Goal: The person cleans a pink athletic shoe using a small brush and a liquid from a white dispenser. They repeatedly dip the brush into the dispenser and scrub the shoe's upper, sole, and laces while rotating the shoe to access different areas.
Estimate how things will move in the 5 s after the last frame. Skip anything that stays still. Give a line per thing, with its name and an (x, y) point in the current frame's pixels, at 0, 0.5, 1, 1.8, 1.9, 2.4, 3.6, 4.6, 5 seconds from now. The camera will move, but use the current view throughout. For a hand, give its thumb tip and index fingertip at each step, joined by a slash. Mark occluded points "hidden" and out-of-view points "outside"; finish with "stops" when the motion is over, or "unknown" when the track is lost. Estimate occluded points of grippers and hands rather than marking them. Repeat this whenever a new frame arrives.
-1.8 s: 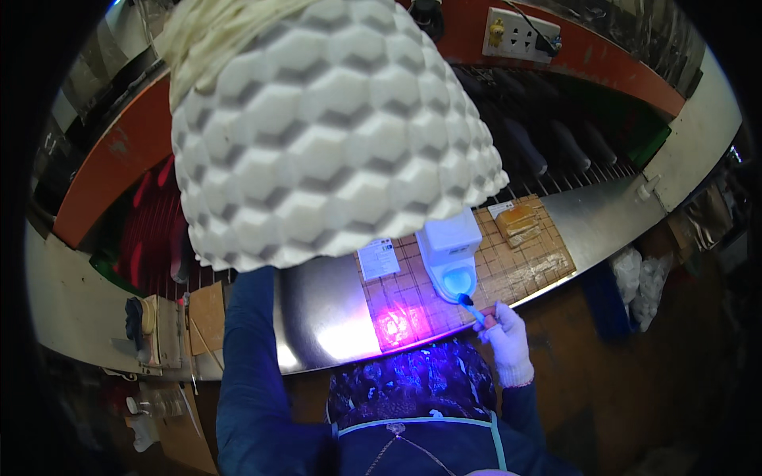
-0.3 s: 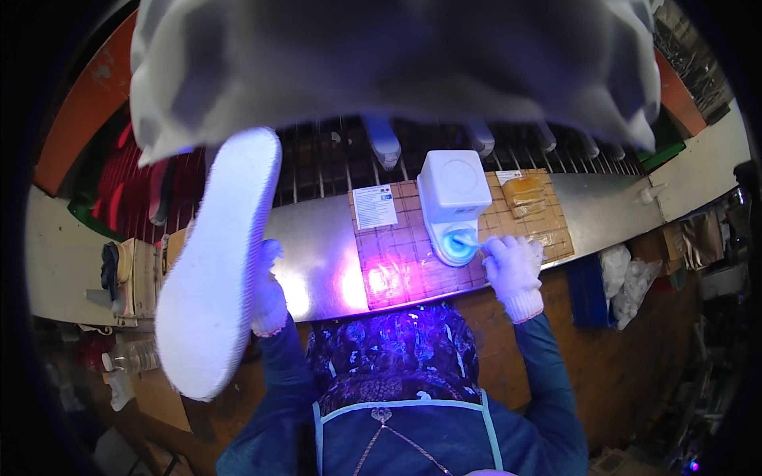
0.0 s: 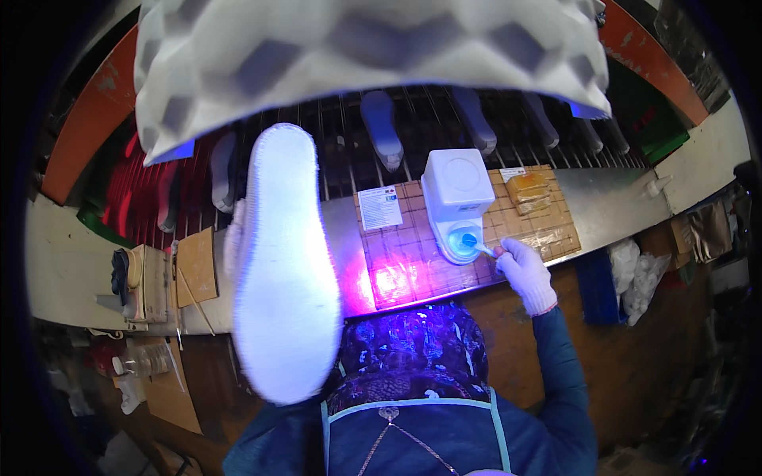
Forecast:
pinkish-white knit athletic shoe: (286, 262) (386, 254) (390, 266) (392, 253) (392, 251) (383, 231) (373, 234) (366, 204) (367, 205)
small brush with red handle: (485, 250) (452, 241) (433, 210) (436, 218) (435, 220) (431, 229) (425, 239) (434, 231) (434, 245)
left hand: (283, 242)/(264, 219) (376, 251)/(372, 238) (373, 273)/(382, 266) (371, 257)/(380, 253) (371, 253)/(380, 249) (360, 233)/(371, 229) (352, 230)/(358, 225) (350, 194)/(343, 178) (353, 192)/(346, 183)
right hand: (494, 253)/(495, 255) (472, 258)/(476, 249) (439, 225)/(441, 215) (451, 230)/(454, 218) (451, 232)/(454, 219) (451, 235)/(453, 223) (445, 240)/(442, 224) (450, 254)/(440, 246) (441, 264)/(438, 258)

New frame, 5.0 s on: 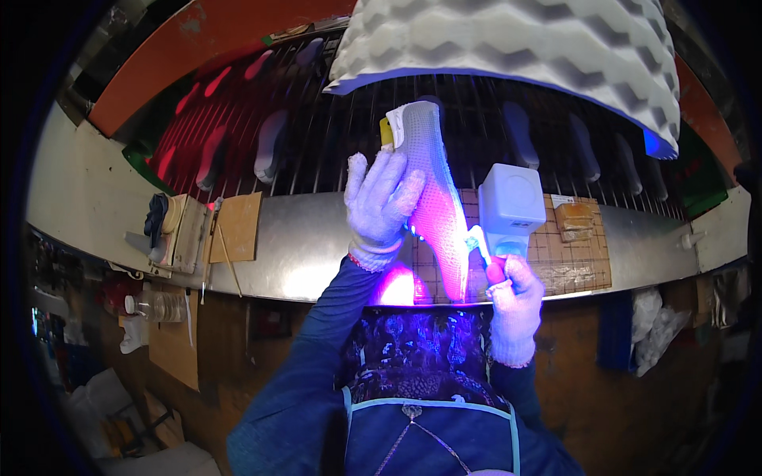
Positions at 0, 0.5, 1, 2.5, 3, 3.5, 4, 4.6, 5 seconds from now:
pinkish-white knit athletic shoe: (432, 200) (432, 197) (433, 195) (422, 199) (434, 195) (444, 192) (454, 257) (422, 254) (384, 254)
small brush with red handle: (485, 251) (487, 225) (491, 244) (488, 221) (501, 228) (508, 193) (496, 217) (532, 265) (523, 262)
left hand: (419, 185)/(420, 174) (412, 185)/(424, 175) (411, 178)/(420, 165) (395, 184)/(400, 166) (393, 178)/(402, 159) (416, 241)/(407, 188) (436, 316)/(448, 275) (409, 277)/(416, 243) (367, 245)/(403, 237)
right hand: (487, 270)/(485, 265) (496, 246)/(506, 242) (500, 257)/(504, 244) (496, 243)/(503, 239) (504, 245)/(508, 239) (507, 210)/(511, 201) (496, 226)/(499, 218) (542, 284)/(545, 281) (533, 275)/(537, 267)

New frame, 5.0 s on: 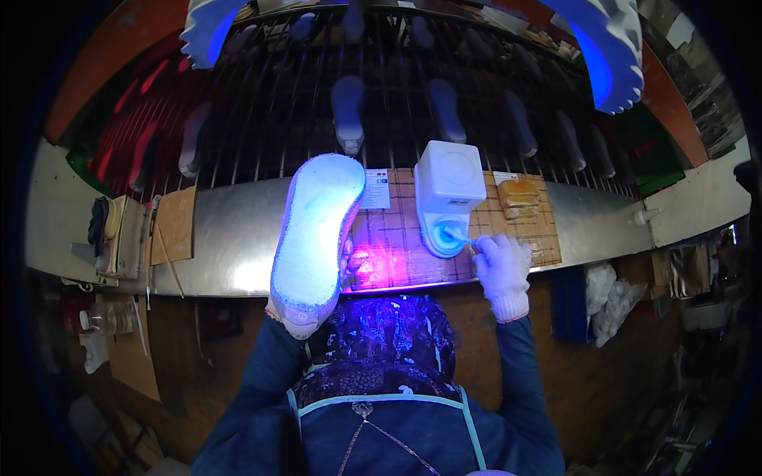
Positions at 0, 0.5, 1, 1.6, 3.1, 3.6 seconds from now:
pinkish-white knit athletic shoe: (316, 240) (358, 243) (362, 243) (368, 246) (362, 220) (367, 228)
small brush with red handle: (466, 240) (451, 236) (405, 231) (408, 176) (410, 237) (412, 196)
left hand: (297, 233)/(335, 222) (322, 219)/(344, 202) (343, 250)/(335, 208) (353, 271)/(337, 217) (332, 187)/(349, 171) (322, 194)/(351, 180)
right hand: (477, 254)/(480, 245) (463, 250)/(462, 247) (415, 254)/(424, 250) (422, 199)/(427, 193) (434, 242)/(432, 235) (422, 226)/(421, 218)

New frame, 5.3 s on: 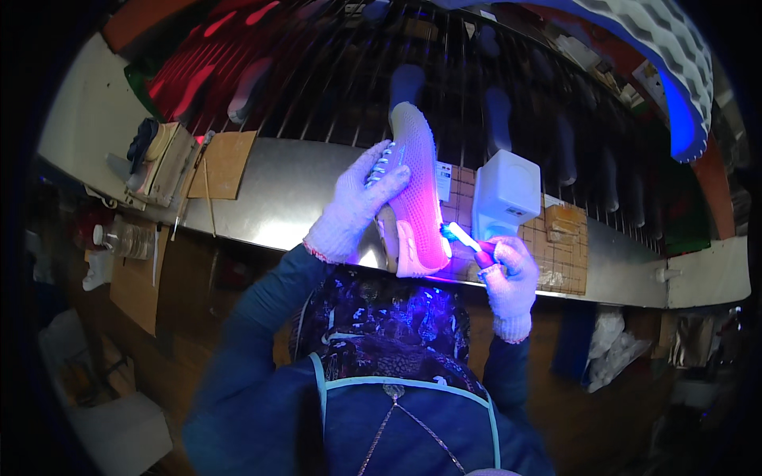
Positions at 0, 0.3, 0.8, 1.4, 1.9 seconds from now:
small brush with red handle: (469, 242) (474, 240) (489, 228) (485, 218) (494, 214)
left hand: (407, 172)/(393, 148) (402, 152)/(393, 136) (399, 145)/(414, 153) (393, 152)/(407, 164) (404, 165)/(419, 187)
right hand: (479, 258)/(482, 253) (484, 254)/(491, 252) (499, 243)/(508, 239) (499, 239)/(507, 234) (510, 234)/(512, 224)

